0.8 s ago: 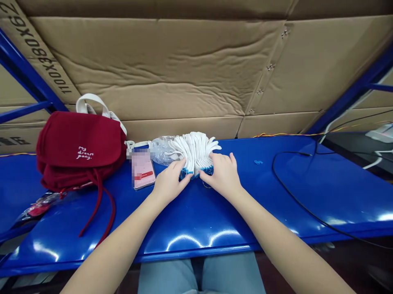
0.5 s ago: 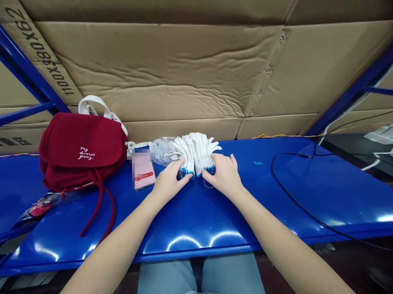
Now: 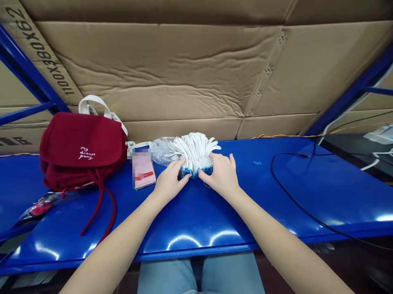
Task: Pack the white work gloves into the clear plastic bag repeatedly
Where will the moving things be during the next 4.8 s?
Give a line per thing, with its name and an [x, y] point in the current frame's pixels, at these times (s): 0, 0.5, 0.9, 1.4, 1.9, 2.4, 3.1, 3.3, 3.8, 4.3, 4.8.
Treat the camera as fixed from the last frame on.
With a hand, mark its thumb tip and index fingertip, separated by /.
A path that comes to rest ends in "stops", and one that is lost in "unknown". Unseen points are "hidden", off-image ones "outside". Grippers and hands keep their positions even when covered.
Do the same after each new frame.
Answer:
thin rubber band: [209, 182] [209, 182] [209, 182] [209, 182] [209, 182] [209, 182] [209, 182] [210, 182] [219, 160] [220, 161] hidden
left hand: [188, 175]/[186, 158] [189, 173]/[189, 159] [188, 174]/[189, 160] [186, 174]/[190, 160] [189, 176]/[193, 167] [196, 171]/[188, 163] [204, 166]/[185, 146] stops
right hand: [201, 170]/[208, 158] [194, 170]/[207, 157] [200, 169]/[207, 156] [191, 171]/[206, 154] [195, 169]/[209, 154] [217, 154]/[214, 154] [213, 168]/[207, 164] [212, 176]/[211, 174] [218, 159]/[223, 158] [224, 163]/[222, 151] [213, 155]/[215, 160]

